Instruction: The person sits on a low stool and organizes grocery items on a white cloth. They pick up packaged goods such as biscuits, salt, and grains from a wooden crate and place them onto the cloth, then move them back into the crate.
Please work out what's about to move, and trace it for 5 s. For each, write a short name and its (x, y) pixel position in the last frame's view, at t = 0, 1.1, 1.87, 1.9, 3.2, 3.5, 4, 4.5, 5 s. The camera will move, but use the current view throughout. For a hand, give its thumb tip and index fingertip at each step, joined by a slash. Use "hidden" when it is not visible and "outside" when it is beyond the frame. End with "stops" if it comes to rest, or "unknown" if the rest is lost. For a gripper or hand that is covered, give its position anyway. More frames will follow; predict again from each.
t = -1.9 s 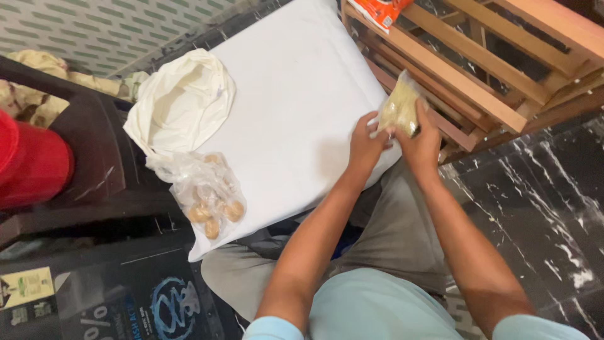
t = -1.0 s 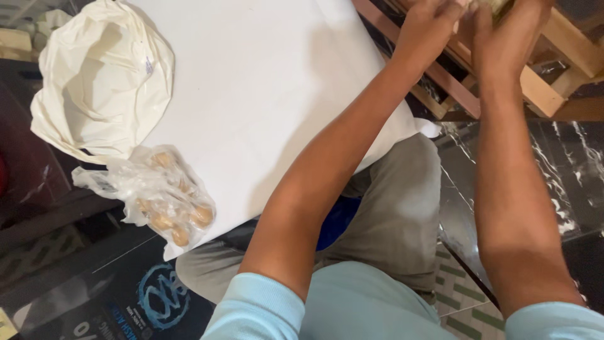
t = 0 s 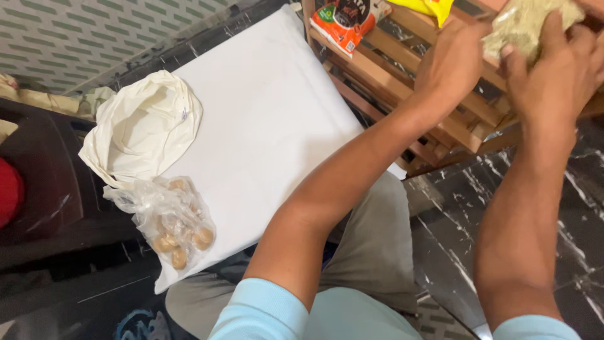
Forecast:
clear plastic bag of potatoes: (170, 221) (182, 228) (290, 162) (299, 159) (395, 49) (403, 48) (398, 53) stops
left hand: (481, 40)/(492, 21) (202, 228)/(143, 236) (279, 191)/(281, 173) (288, 190)/(290, 172) (394, 95)/(385, 59) (390, 105)/(382, 67) (336, 193)/(324, 166) (284, 241)/(277, 225) outside
right hand: (518, 66)/(556, 28) (269, 258)/(268, 229) (276, 190)/(281, 170) (282, 185)/(288, 168) (401, 60)/(419, 51) (408, 61)/(437, 39) (340, 174)/(353, 148) (312, 223)/(307, 194) (313, 220)/(306, 192)

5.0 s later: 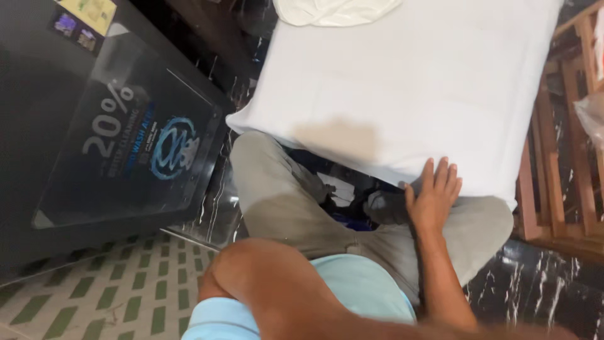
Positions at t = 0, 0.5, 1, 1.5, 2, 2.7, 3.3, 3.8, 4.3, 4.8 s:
clear plastic bag of potatoes: (593, 118) (593, 118) (593, 118) (593, 118) (593, 118) (593, 118) (593, 118) (593, 118) (593, 118) outside
left hand: outside/(509, 290) (571, 297)/(586, 240) outside (506, 240)/(489, 219) (385, 139)/(378, 135) (369, 147)/(369, 124) (369, 149)/(370, 126) (369, 148)/(371, 125) (367, 149)/(369, 127) (476, 183)/(484, 144)
right hand: (406, 188)/(431, 162) (385, 194)/(412, 169) (383, 164)/(409, 139) (383, 160)/(409, 137) (388, 154)/(417, 131) (401, 150)/(424, 132) (400, 153)/(422, 135) (400, 153)/(420, 134) (500, 157)/(571, 157) outside

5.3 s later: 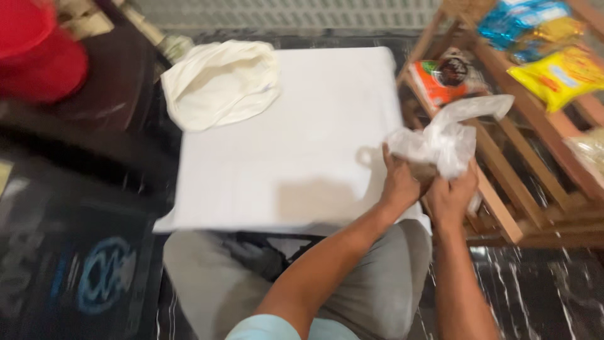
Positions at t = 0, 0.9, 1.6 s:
clear plastic bag of potatoes: (436, 151) (256, 189) (209, 159)
left hand: (433, 175)/(416, 145) (268, 201)/(264, 189) (213, 170)/(204, 162)
right hand: (443, 166)/(443, 145) (270, 219)/(269, 193) (261, 233)/(260, 201)

